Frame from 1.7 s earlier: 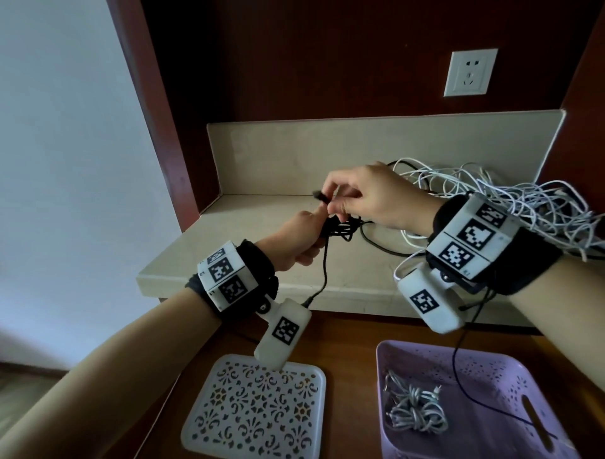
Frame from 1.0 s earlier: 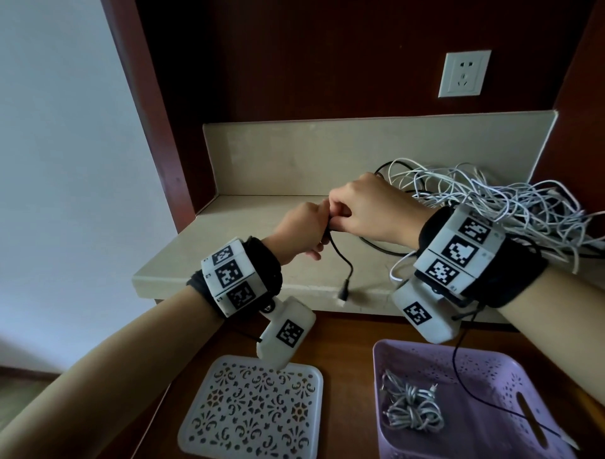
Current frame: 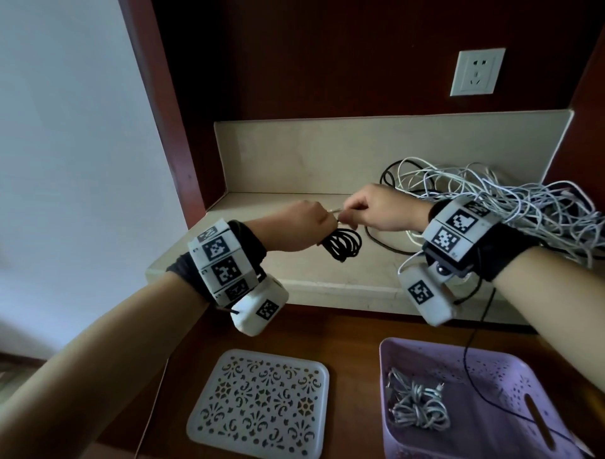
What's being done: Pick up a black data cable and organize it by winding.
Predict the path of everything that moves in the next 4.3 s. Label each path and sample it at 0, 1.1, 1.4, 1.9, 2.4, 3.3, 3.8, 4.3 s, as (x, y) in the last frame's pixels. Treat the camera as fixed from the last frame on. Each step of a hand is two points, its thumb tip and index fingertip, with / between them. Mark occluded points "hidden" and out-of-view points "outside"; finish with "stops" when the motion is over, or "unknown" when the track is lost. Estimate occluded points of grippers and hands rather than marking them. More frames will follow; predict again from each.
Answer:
black data cable: (340, 241) (352, 239) (338, 208) (345, 186) (340, 179) (329, 220) (340, 195) (346, 196)
left hand: (328, 212)/(320, 233) (335, 212)/(342, 227) (324, 192)/(328, 196) (318, 186)/(325, 192) (321, 160)/(342, 192) (343, 198)/(347, 224) (339, 198)/(346, 203) (342, 203)/(351, 185)
right hand: (334, 214)/(352, 227) (345, 223)/(342, 225) (344, 190)/(345, 197) (345, 198)/(351, 198) (348, 181)/(352, 182) (353, 211)/(356, 225) (354, 198)/(367, 175) (355, 191)/(357, 189)

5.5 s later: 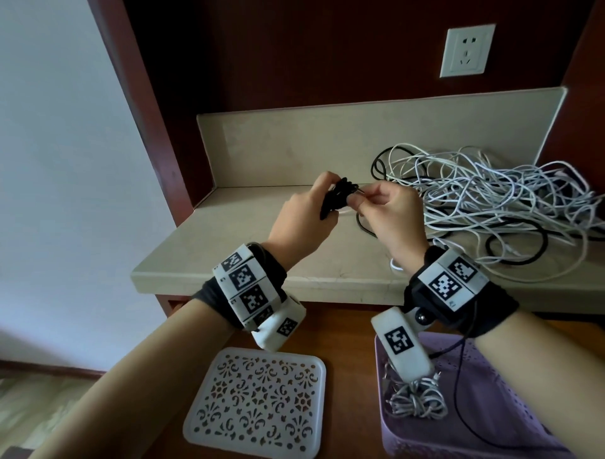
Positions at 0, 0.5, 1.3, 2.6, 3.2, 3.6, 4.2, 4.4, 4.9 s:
black data cable: (337, 196) (333, 207) (324, 213) (328, 202) (338, 162) (342, 161) (340, 168) stops
left hand: (330, 209)/(336, 185) (338, 195)/(342, 197) (327, 199)/(337, 190) (328, 187)/(352, 188) (325, 155)/(331, 153) (322, 144)/(339, 152) (346, 170)/(337, 162) (353, 174)/(340, 163) (326, 164)/(332, 160)
right hand: (348, 196)/(354, 197) (347, 190)/(352, 183) (332, 198)/(347, 197) (340, 204)/(350, 201) (342, 147)/(360, 149) (352, 142)/(366, 147) (345, 151)/(367, 153) (348, 157)/(363, 159) (346, 162)/(357, 161)

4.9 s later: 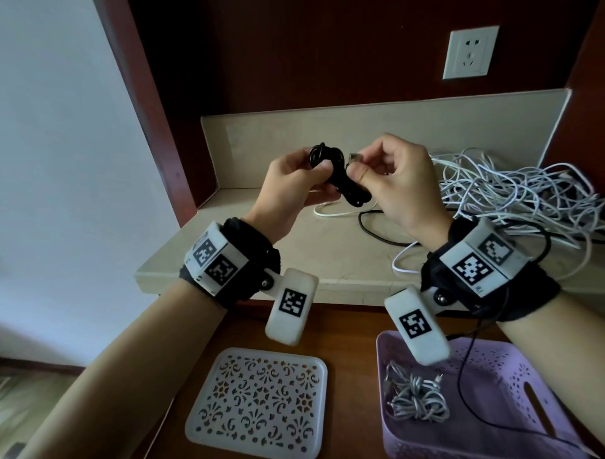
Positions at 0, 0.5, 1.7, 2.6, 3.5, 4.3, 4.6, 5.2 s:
black data cable: (338, 174) (342, 171) (327, 168) (331, 157) (335, 158) (327, 152) (332, 163) (325, 167)
left hand: (328, 166)/(334, 162) (338, 167)/(334, 156) (316, 162)/(327, 152) (325, 151)/(328, 147) (327, 150)/(338, 154) (335, 158)/(339, 149) (323, 143)/(341, 154) (322, 162)/(333, 163)
right hand: (347, 164)/(359, 164) (357, 159)/(354, 158) (340, 153)/(341, 148) (340, 146)/(336, 136) (352, 148)/(352, 119) (344, 149)/(335, 141) (343, 162)/(344, 162) (333, 165)/(330, 163)

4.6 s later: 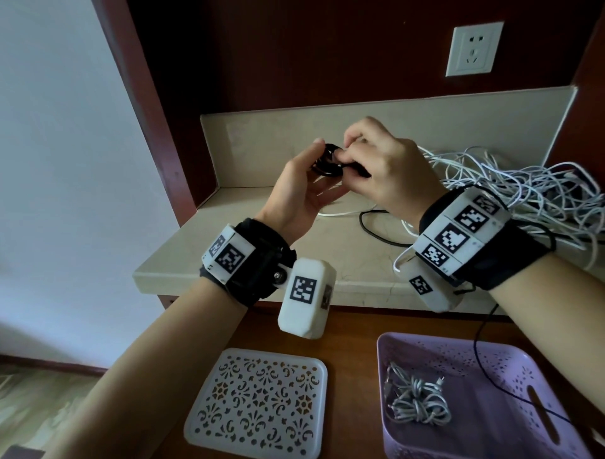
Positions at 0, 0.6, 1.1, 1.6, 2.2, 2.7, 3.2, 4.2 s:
black data cable: (332, 163) (325, 166) (338, 177) (351, 196) (348, 198) (359, 194) (348, 204) (363, 230)
left hand: (323, 142)/(341, 153) (322, 161)/(333, 163) (334, 167)/(336, 161) (331, 178)/(341, 171) (329, 178)/(336, 168) (340, 169)/(346, 167) (345, 182)/(341, 168) (346, 193)/(346, 220)
right hand: (343, 161)/(344, 162) (333, 164)/(330, 163) (334, 170)/(337, 151) (343, 188)/(330, 184) (343, 184)/(333, 186) (350, 169)/(346, 177) (340, 182)/(336, 195) (341, 216)/(348, 229)

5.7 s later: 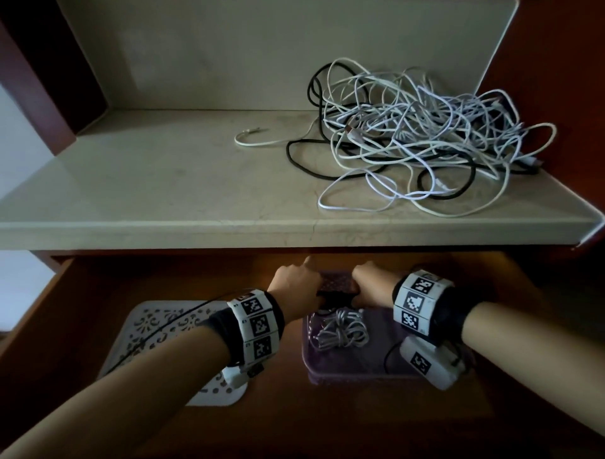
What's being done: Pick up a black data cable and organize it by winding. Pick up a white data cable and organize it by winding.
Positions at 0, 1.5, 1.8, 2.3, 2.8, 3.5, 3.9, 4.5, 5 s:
white data cable: (364, 185) (364, 185) (364, 185) (382, 176) (348, 13) outside outside (84, 3) outside
left hand: (322, 291)/(315, 280) (346, 197)/(353, 211) (347, 125)/(353, 133) (373, 171)/(357, 172) outside/(304, 3) outside unknown
right hand: (352, 302)/(356, 292) (366, 223)/(362, 237) (398, 132)/(385, 141) (401, 136)/(412, 148) (444, 7)/(439, 20) outside outside/(254, 4) (196, 16)/(195, 42) (209, 10)/(202, 18)

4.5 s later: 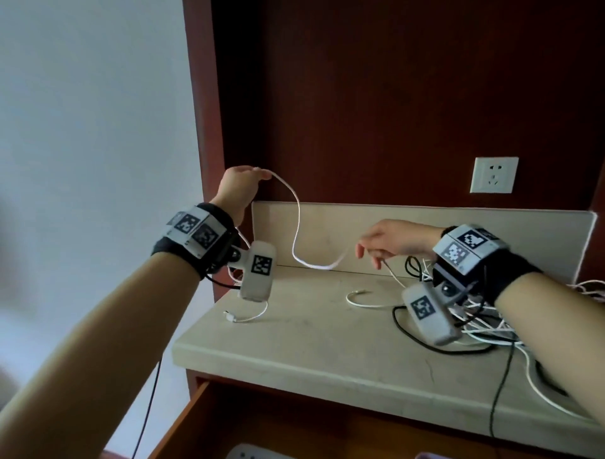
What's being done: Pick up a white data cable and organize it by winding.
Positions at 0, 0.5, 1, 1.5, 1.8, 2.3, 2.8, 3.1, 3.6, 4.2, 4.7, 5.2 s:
white data cable: (297, 232) (350, 228) (338, 298) (335, 329) (331, 301) (329, 324) (337, 336) (356, 303) (327, 281) (322, 332) (337, 337) (375, 347)
left hand: (265, 178)/(267, 174) (345, 240)/(346, 253) (305, 261)/(304, 266) (350, 304)/(353, 315) (313, 267)/(334, 289) (285, 265)/(285, 277) (310, 277)/(328, 298) (354, 317)/(346, 341) (315, 286)/(325, 306) (284, 267)/(289, 284) (308, 276)/(297, 288) (368, 345)/(363, 379)
right hand: (360, 243)/(356, 256) (366, 239)/(360, 242) (336, 342)/(342, 361) (366, 317)/(366, 326) (328, 332)/(321, 336) (342, 338)/(375, 348) (380, 316)/(401, 316) (375, 285)/(390, 283) (351, 281)/(350, 298) (316, 352)/(341, 377) (377, 329)/(402, 342) (403, 308)/(403, 315)

